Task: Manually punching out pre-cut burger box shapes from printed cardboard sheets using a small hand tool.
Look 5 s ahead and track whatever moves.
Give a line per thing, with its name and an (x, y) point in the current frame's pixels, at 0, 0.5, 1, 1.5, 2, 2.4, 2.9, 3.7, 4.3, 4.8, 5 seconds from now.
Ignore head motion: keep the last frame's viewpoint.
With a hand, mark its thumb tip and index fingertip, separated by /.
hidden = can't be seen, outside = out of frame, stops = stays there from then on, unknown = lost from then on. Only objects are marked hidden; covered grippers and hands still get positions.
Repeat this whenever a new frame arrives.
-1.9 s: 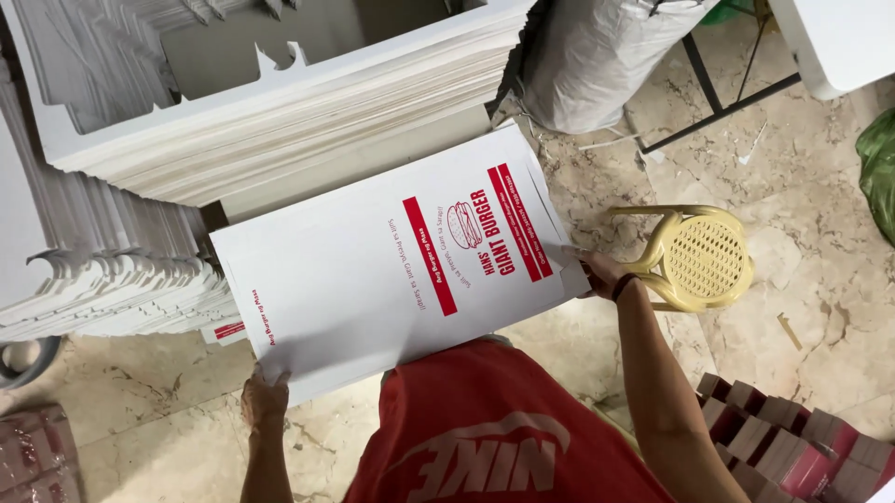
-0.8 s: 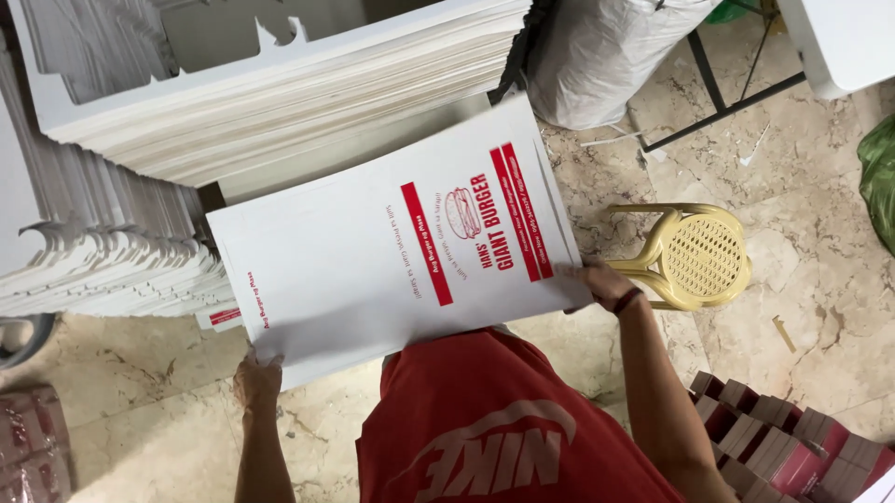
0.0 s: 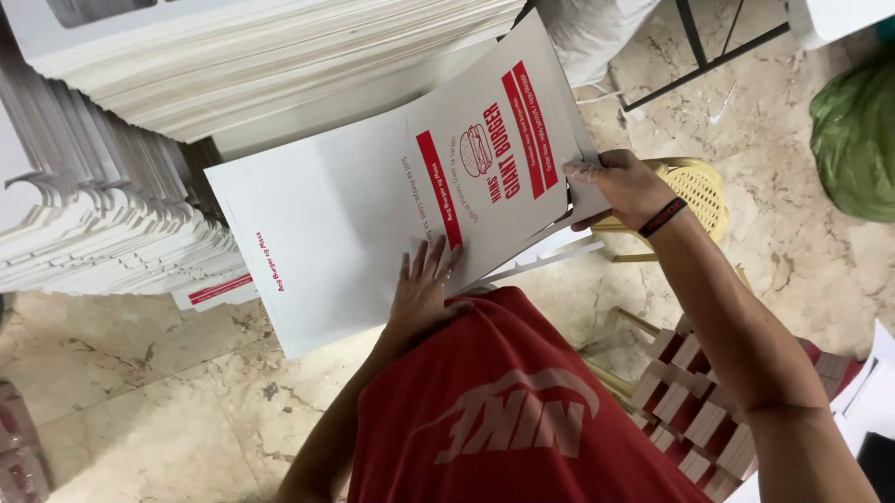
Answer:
bunch of printed burger box sheets: (406, 210) (398, 210) (423, 129) (422, 200) (413, 201) (412, 192) (414, 183) (402, 189) (398, 182) stops
left hand: (478, 307)/(461, 246) (435, 268)/(433, 250) (378, 245)/(376, 233) (458, 275)/(468, 256) (496, 241)/(482, 198) (565, 195)/(514, 154) (524, 153)/(504, 110) (507, 88)/(500, 63) (510, 74)/(514, 63) (509, 82)/(508, 62) (511, 85)/(510, 70)
right hand: (572, 163)/(572, 170) (685, 112)/(629, 126) (559, 219)/(530, 211) (618, 211)/(557, 221) (573, 219)/(566, 220) (575, 219)/(582, 245) (577, 228)/(572, 228) (544, 122)/(565, 134) (544, 121)/(559, 138) (563, 124)/(570, 127) (549, 70)/(557, 33)

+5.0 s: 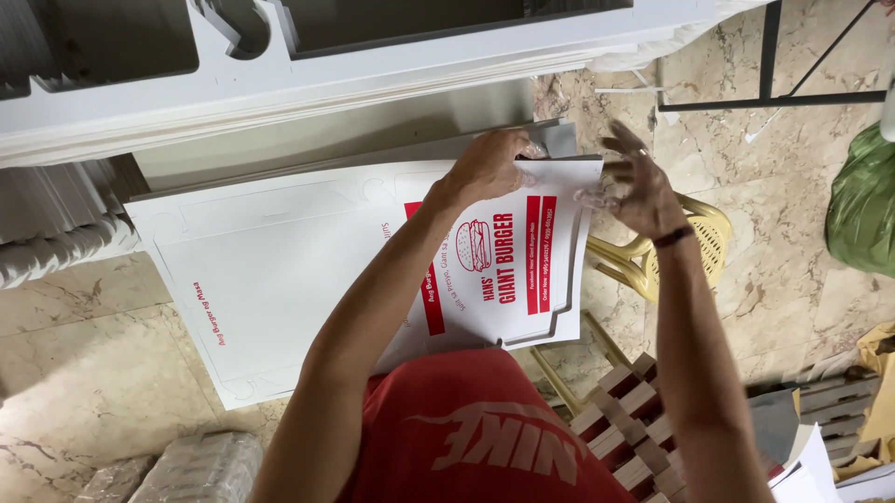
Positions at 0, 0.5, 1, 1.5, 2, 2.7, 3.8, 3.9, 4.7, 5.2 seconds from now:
bunch of printed burger box sheets: (364, 272) (364, 269) (371, 288) (388, 279) (374, 315) (394, 272) (416, 271) (413, 272) (412, 294) (422, 294)
left hand: (530, 182)/(534, 157) (529, 246)/(545, 196) (500, 272)/(505, 253) (384, 208)/(374, 175) (383, 244)/(380, 216) (395, 366)/(435, 345) (406, 359)/(452, 338) (407, 360)/(451, 339) (429, 352)/(465, 324) (406, 359)/(438, 327)
right hand: (580, 193)/(604, 137) (552, 188)/(591, 194) (511, 274)/(550, 277) (564, 238)/(577, 213) (578, 358)/(601, 365) (434, 359)/(431, 358) (447, 347)/(455, 342) (447, 346)/(456, 341) (447, 360)/(444, 387) (438, 370)/(444, 378)

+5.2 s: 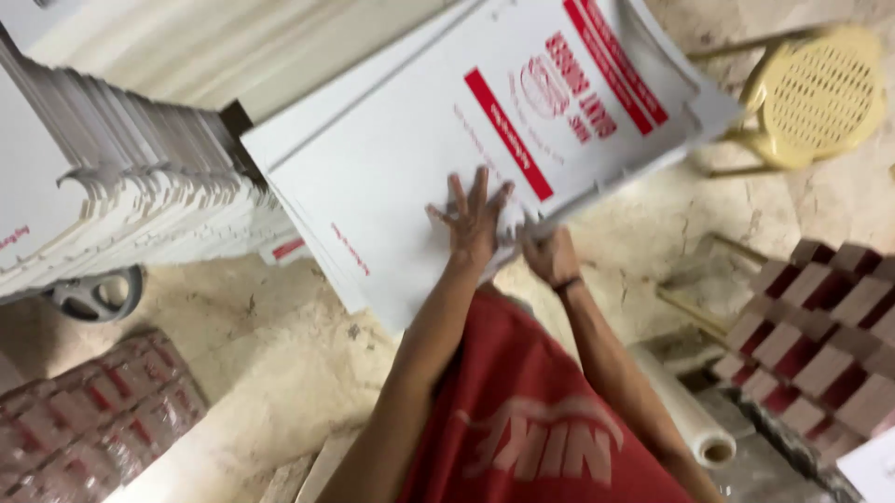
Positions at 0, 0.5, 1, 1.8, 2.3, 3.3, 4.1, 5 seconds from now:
bunch of printed burger box sheets: (482, 147) (472, 151) (459, 171) (454, 180) (461, 168) (541, 298) (512, 301) (430, 157)
left hand: (485, 224)/(508, 179) (426, 266)/(448, 222) (385, 300)/(399, 250) (368, 275)/(388, 208) (373, 267)/(393, 202) (443, 241)/(419, 177) (233, 300)/(254, 263) (311, 270)/(318, 254)
right hand: (519, 222)/(529, 234) (507, 255)/(517, 251) (398, 311)/(403, 320) (375, 311)/(369, 326) (362, 329)/(364, 328) (603, 499)/(611, 478) (887, 312)/(852, 276) (658, 104)/(671, 136)

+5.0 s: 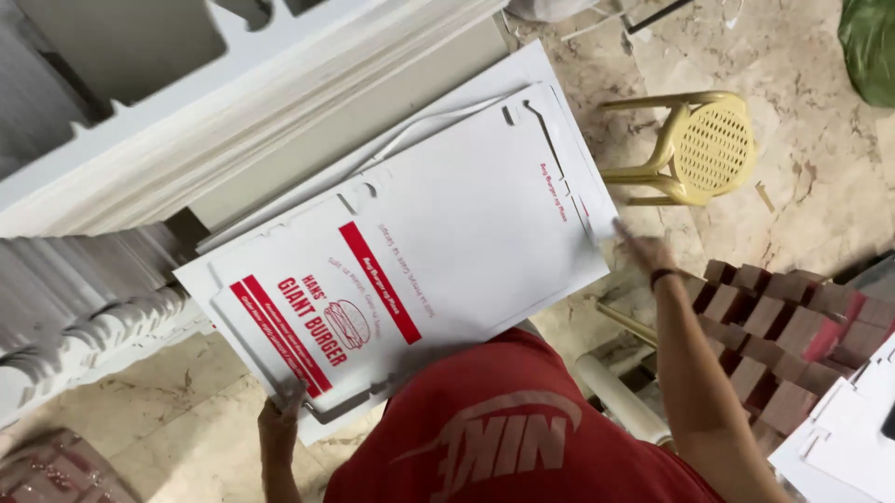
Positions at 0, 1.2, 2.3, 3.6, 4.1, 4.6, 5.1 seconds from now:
bunch of printed burger box sheets: (406, 265) (409, 261) (409, 266) (429, 246) (437, 256) (438, 268) (437, 257)
left hand: (289, 389)/(294, 371) (581, 235)/(566, 179) (587, 253)/(587, 212) (565, 243)/(586, 204) (471, 323)/(467, 274) (476, 337)/(462, 279) (450, 319)/(463, 270)
right hand: (609, 216)/(619, 234) (584, 184)/(579, 185) (593, 256)/(612, 260) (617, 260)/(611, 274) (509, 318)/(504, 325) (490, 323)/(481, 324) (482, 324)/(480, 359)

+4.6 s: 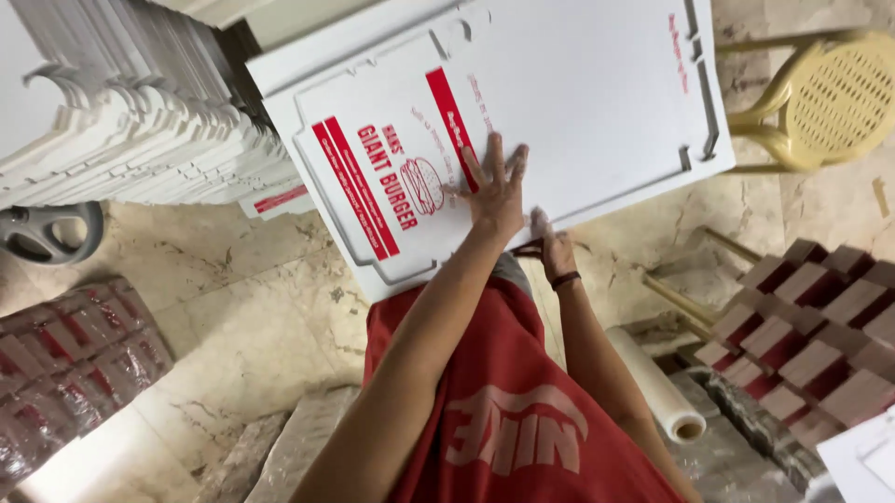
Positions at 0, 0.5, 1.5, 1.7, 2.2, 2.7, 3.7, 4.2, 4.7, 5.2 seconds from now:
bunch of printed burger box sheets: (496, 133) (499, 107) (493, 111) (496, 101) (494, 113) (518, 119) (530, 125) (503, 121) (503, 120) (514, 112)
white cardboard offcut frames: hidden hidden hidden hidden hidden (541, 237) (534, 224) (534, 231) (536, 226) (551, 221)
left hand: (522, 217)/(522, 142) (498, 188)/(525, 132) (504, 187)/(519, 139) (442, 181)/(427, 151) (367, 253)/(365, 252) (349, 260)/(344, 256) (307, 258)/(302, 249) (347, 247)/(333, 242) (354, 224)/(328, 224) (334, 204)/(342, 233)
right hand: (540, 210)/(528, 215) (533, 197)/(521, 240) (530, 208)/(526, 217) (522, 208)/(520, 214) (717, 160)/(728, 169) (753, 121)/(753, 124) (746, 113)/(758, 102) (737, 130)/(756, 87) (702, 104)/(714, 97) (710, 49)/(733, 65)

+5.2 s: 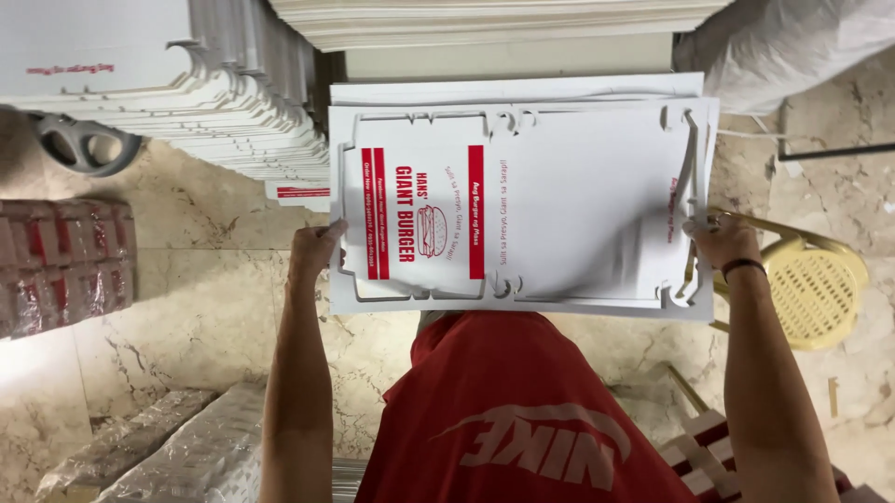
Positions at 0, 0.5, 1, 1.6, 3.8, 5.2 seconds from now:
white cardboard offcut frames: (517, 306) (508, 296) (507, 284) (500, 304) (533, 19) outside
left hand: (346, 223)/(342, 249) (319, 203)/(316, 213) (265, 194)/(263, 201) (321, 240)/(314, 239) outside outside
right hand: (684, 221)/(700, 239) (719, 210)/(726, 211) (763, 189)/(781, 170) (682, 225)/(689, 233) outside outside

